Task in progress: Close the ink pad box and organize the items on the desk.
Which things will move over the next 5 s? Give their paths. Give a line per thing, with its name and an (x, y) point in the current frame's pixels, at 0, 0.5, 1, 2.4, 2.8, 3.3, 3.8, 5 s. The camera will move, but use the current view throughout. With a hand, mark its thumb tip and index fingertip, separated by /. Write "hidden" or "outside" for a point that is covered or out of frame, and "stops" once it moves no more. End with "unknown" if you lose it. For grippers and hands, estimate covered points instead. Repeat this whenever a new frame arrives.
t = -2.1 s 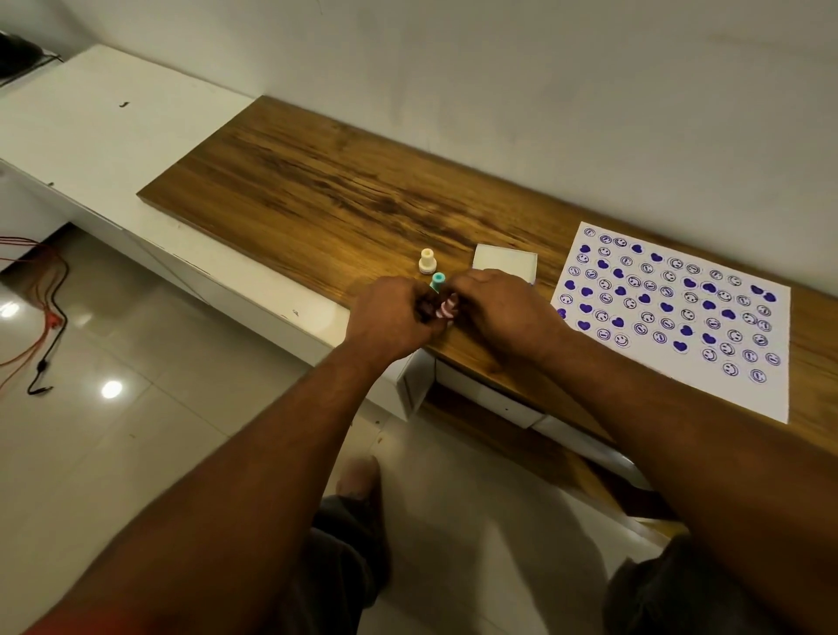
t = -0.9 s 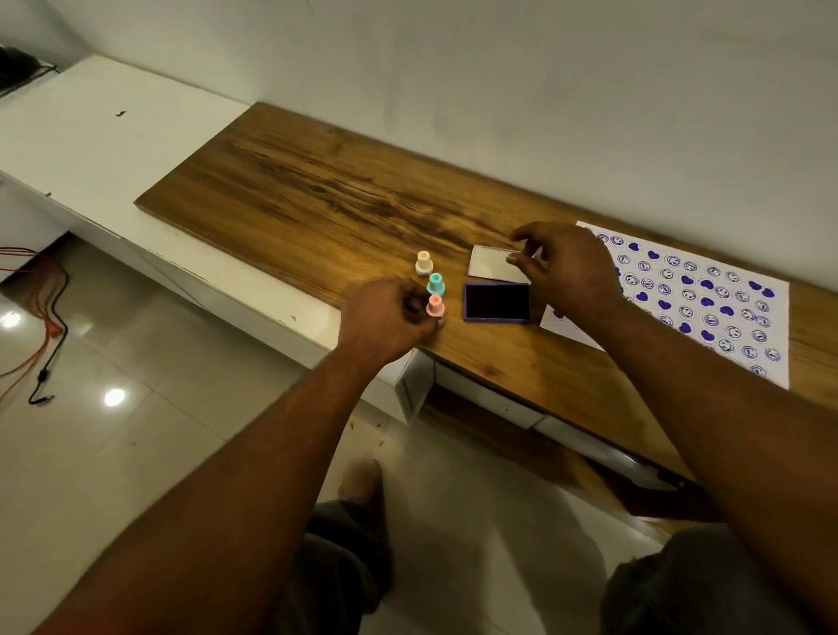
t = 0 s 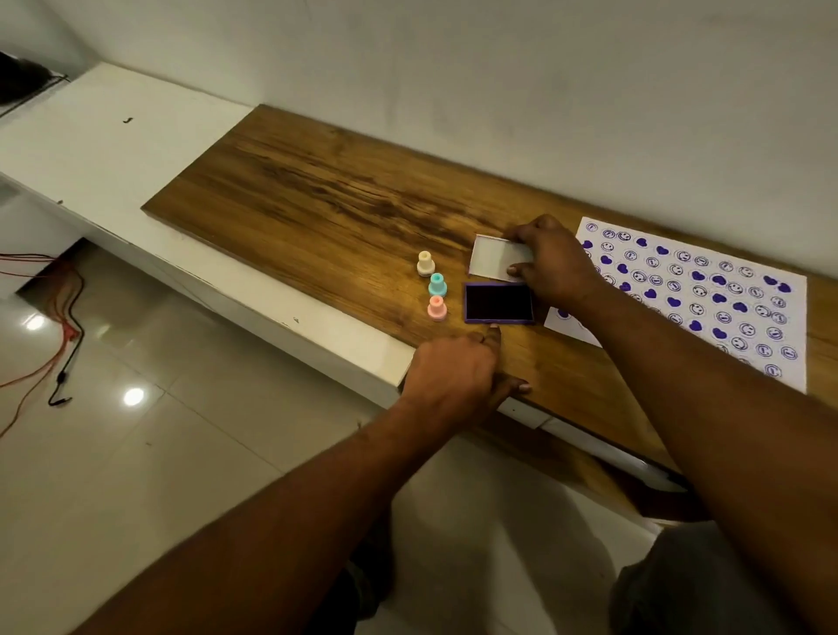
purple ink pad box with white lid: (500, 285) (481, 296) (487, 298) (492, 303) (497, 303) stops
left hand: (522, 378)/(489, 324) (521, 372)/(480, 334) (525, 372)/(484, 333) (528, 353)/(461, 294) (532, 345)/(472, 314) (523, 330)/(470, 312) (519, 326)/(476, 308) (518, 333)/(476, 303)
right hand: (512, 268)/(507, 235) (506, 307)/(496, 287) (499, 318)/(490, 290) (493, 326)/(480, 289) (498, 327)/(486, 279) (496, 324)/(481, 279) (487, 326)/(478, 274) (496, 328)/(494, 276)

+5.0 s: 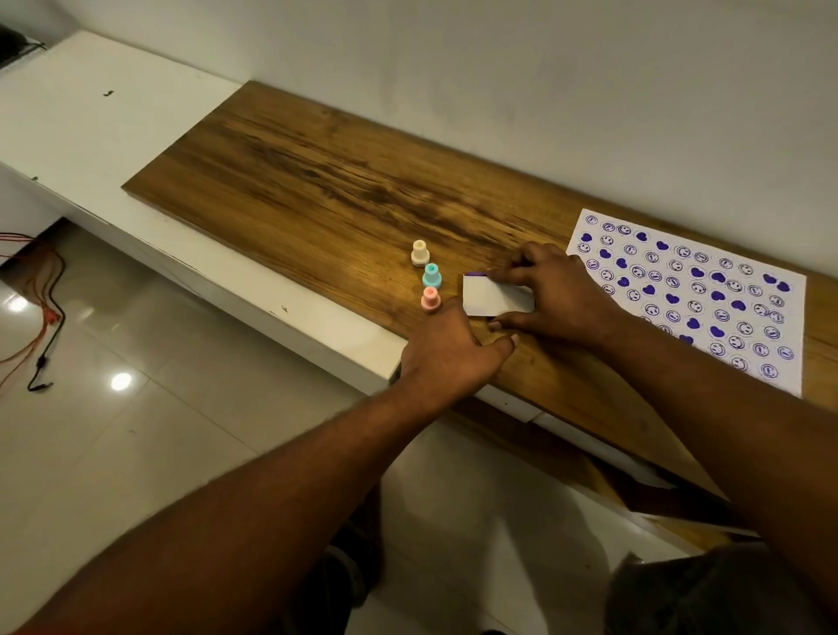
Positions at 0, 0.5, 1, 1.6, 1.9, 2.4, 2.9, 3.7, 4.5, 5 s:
purple ink pad box with white lid: (498, 296) (496, 294) (500, 293) (506, 292) (507, 293) (517, 293) (517, 289) (501, 282) (494, 201) (512, 199)
left hand: (512, 326)/(470, 295) (516, 325)/(469, 286) (514, 322)/(466, 288) (516, 321)/(467, 288) (521, 319)/(472, 288) (522, 318)/(472, 287) (520, 315)/(470, 282) (501, 314)/(462, 273) (419, 244)/(379, 222) (423, 247)/(383, 228)
right hand: (490, 321)/(489, 267) (507, 320)/(514, 262) (511, 317)/(516, 270) (513, 317)/(516, 265) (530, 320)/(533, 264) (531, 318)/(532, 269) (514, 318)/(518, 256) (481, 278)/(532, 231) (500, 242)/(524, 190) (514, 243)/(534, 186)

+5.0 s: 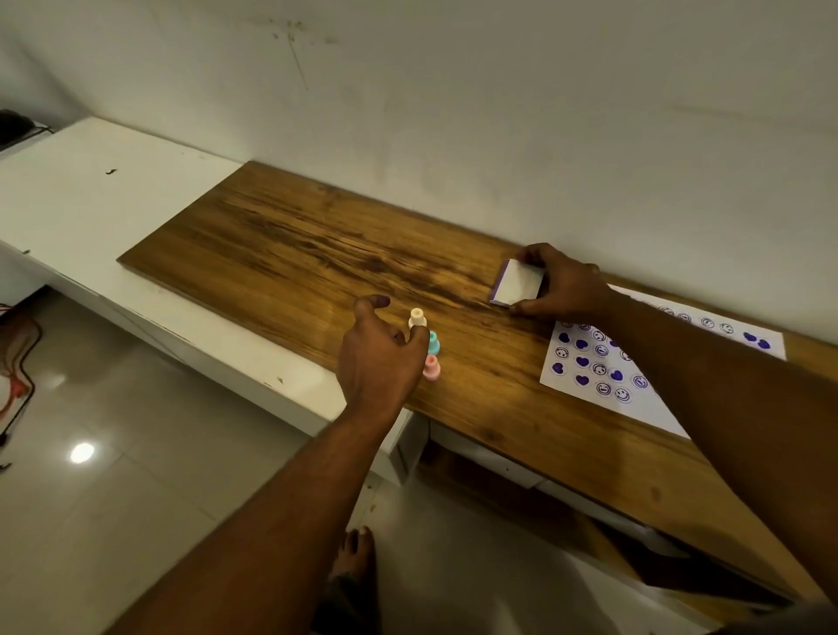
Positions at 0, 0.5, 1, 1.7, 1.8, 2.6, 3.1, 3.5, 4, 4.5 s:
small cream stamp: (418, 318) (418, 318) (424, 303) (484, 252) stops
small teal stamp: (433, 343) (433, 343) (433, 343) (433, 343) (433, 343) (433, 343) (455, 284) (480, 265) stops
small pink stamp: (432, 367) (432, 367) (432, 367) (432, 367) (432, 367) (432, 367) (432, 367) (432, 367) (432, 367) (432, 346)
left hand: (423, 317)/(383, 299) (393, 319)/(366, 306) (400, 334)/(365, 311) (409, 334)/(375, 306) (408, 333)/(376, 305) (400, 335)/(374, 305) (402, 336)/(373, 303) (403, 334)/(370, 303) (399, 332)/(365, 302) (397, 329)/(363, 303)
right hand: (509, 310)/(523, 257) (455, 311)/(441, 276) (422, 306)/(411, 293) (480, 256)/(491, 232) (480, 255)/(491, 232) (447, 339)/(417, 320) (448, 294)/(458, 279) (472, 270)/(499, 268) (461, 270)/(482, 253) (425, 352)/(427, 339)

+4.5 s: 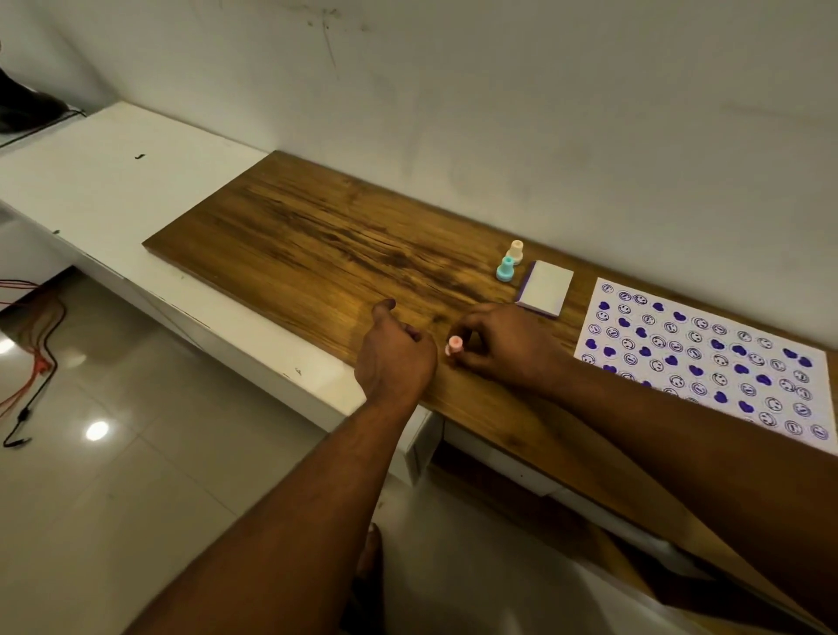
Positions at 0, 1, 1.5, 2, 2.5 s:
small pink stamp: (454, 346) (501, 287) stops
left hand: (419, 326)/(385, 298) (426, 329)/(393, 298) (621, 410)/(621, 363) (603, 398)/(598, 363) (602, 400)/(599, 364)
right hand: (447, 351)/(449, 338) (551, 292)/(568, 290) (767, 389)/(801, 362) (773, 414)/(796, 382) (771, 418)/(801, 383)

